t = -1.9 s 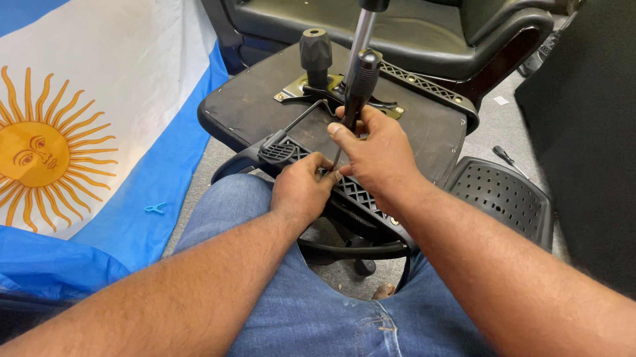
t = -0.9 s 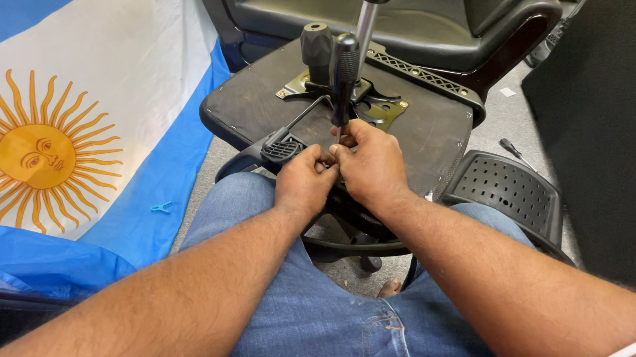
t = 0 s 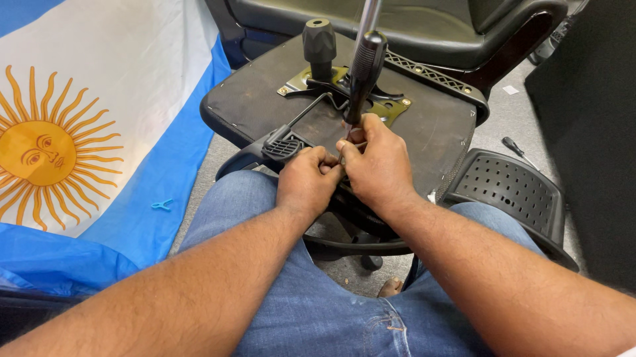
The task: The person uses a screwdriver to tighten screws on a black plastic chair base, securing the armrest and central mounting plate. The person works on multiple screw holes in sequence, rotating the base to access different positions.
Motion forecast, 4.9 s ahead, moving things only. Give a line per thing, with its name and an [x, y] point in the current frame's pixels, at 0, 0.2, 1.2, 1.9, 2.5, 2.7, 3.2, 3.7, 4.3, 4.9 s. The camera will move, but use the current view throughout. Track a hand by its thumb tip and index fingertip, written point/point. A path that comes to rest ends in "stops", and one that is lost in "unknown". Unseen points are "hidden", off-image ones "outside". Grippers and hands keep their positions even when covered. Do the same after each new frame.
large black-handled screwdriver: [363, 79] [365, 79] [365, 78] [360, 77] [362, 77] [367, 82] [376, 82] [354, 80] [346, 78] [368, 80]
right hand: [342, 142]/[350, 129] [341, 147]/[350, 143] [340, 145]/[346, 134] [341, 143]/[350, 129] [341, 148]/[344, 139] [339, 144]/[344, 138] [340, 141]/[350, 138] [341, 145]/[348, 117] [339, 145]/[342, 134] [342, 139]/[345, 129]

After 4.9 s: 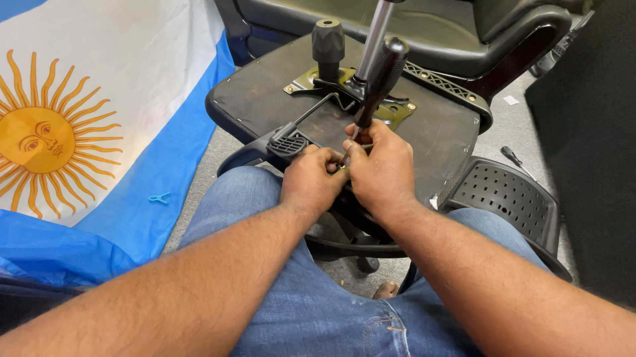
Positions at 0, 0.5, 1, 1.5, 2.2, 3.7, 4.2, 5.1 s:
large black-handled screwdriver: [379, 85] [415, 108] [418, 128] [421, 138] [439, 152] [441, 154] [440, 157] [449, 152]
brass screw: [342, 167] [340, 166] [354, 159] [352, 159] [373, 158] [411, 140] stops
left hand: [349, 170]/[342, 162] [349, 171]/[335, 167] [354, 167]/[328, 167] [357, 166]/[347, 156] [362, 164]/[356, 147] [378, 184]/[365, 171] [382, 186]/[369, 159] [374, 175]/[362, 165]
right hand: [350, 142]/[353, 132] [362, 135]/[367, 131] [362, 145]/[366, 146] [369, 144]/[377, 144] [386, 155]/[393, 156] [390, 159]/[392, 162] [389, 162]/[392, 166] [391, 154]/[395, 160]

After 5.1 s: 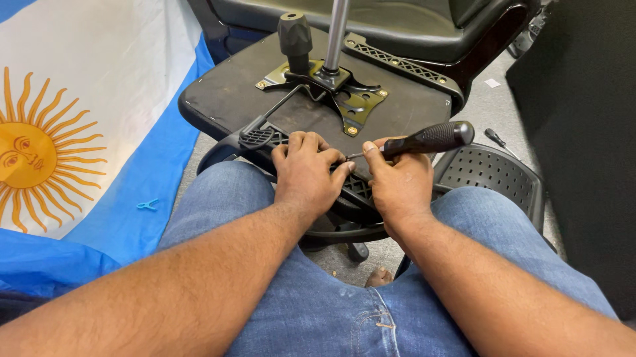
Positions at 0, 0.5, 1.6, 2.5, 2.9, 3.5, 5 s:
large black-handled screwdriver: [422, 140] [428, 144] [463, 146] [409, 166] [401, 166] [474, 146] [415, 97]
black office chair seat with armrests: [318, 107] [313, 105] [303, 99] [328, 102] [316, 111] [318, 120] [311, 116]
brass screw: hidden [357, 162] hidden [373, 136] [373, 136] [373, 136] hidden
left hand: [352, 168]/[340, 159] [357, 174]/[337, 156] [372, 167]/[357, 140] [316, 155]/[299, 170] [314, 163]/[307, 181] [346, 174]/[348, 198] [345, 176]/[336, 160]
right hand: [366, 146]/[370, 152] [370, 147]/[373, 152] [404, 136]/[407, 145] [365, 144]/[367, 144] [358, 154]/[360, 153] [446, 107]/[409, 134] [373, 92]/[371, 129]

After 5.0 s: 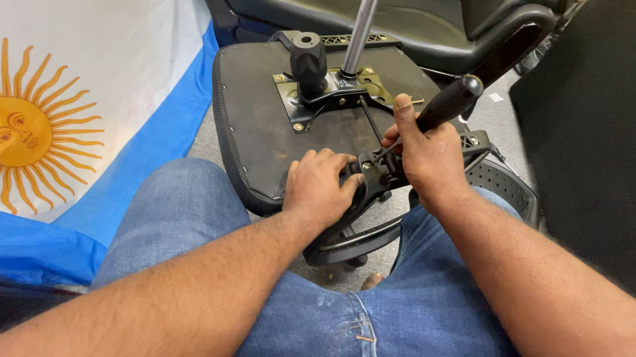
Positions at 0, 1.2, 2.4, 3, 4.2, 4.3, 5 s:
large black-handled screwdriver: [440, 109] [398, 97] [412, 91] [405, 101] [411, 101] [415, 95] [412, 102]
black office chair seat with armrests: [333, 117] [336, 119] [342, 116] stops
left hand: [361, 180]/[352, 162] [377, 170]/[369, 166] [377, 169]/[372, 161] [374, 171]/[371, 161] [382, 171]/[377, 156] [382, 174]/[376, 161] [380, 177]/[374, 167]
right hand: [401, 100]/[391, 136] [417, 21]/[401, 30] [442, 27]/[415, 53] [421, 33]/[413, 58] [431, 39]/[415, 49] [425, 48]/[407, 52] [460, 55]/[413, 63]

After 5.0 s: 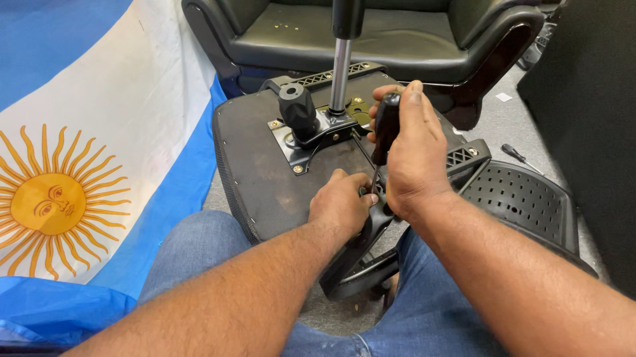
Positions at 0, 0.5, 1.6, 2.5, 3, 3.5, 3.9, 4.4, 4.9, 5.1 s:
large black-handled screwdriver: [385, 131] [396, 122] [416, 113] [404, 112] [407, 112] [409, 122] [407, 119] [410, 116] [407, 116] [403, 114]
black office chair seat with armrests: [333, 151] [334, 148] [339, 147] [339, 145] [340, 144] [351, 145] stops
right hand: [419, 83]/[379, 94] [430, 68]/[391, 84] [392, 142]/[398, 138] [389, 144]/[397, 125] [388, 147]/[392, 138] [383, 147]/[390, 132] [381, 146]/[386, 138] [392, 146]/[393, 128] [386, 149]/[391, 133] [383, 151]/[386, 141]

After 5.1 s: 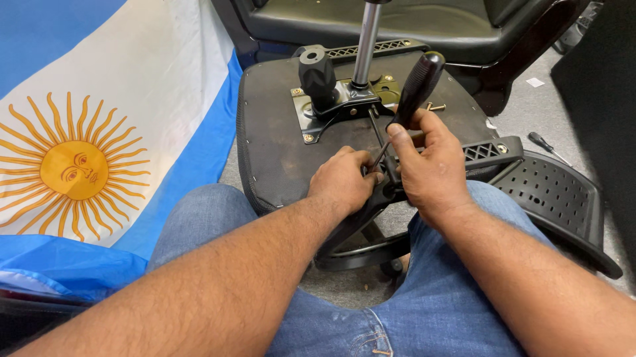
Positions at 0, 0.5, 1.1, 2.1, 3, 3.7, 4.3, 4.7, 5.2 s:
right hand: [390, 132]/[395, 122] [395, 123]/[402, 106] [396, 126]/[398, 113] [390, 128]/[402, 110] [399, 123]/[401, 111] [396, 126]/[400, 109] [391, 132]/[401, 120] [394, 130]/[405, 121] [399, 125]/[406, 108]

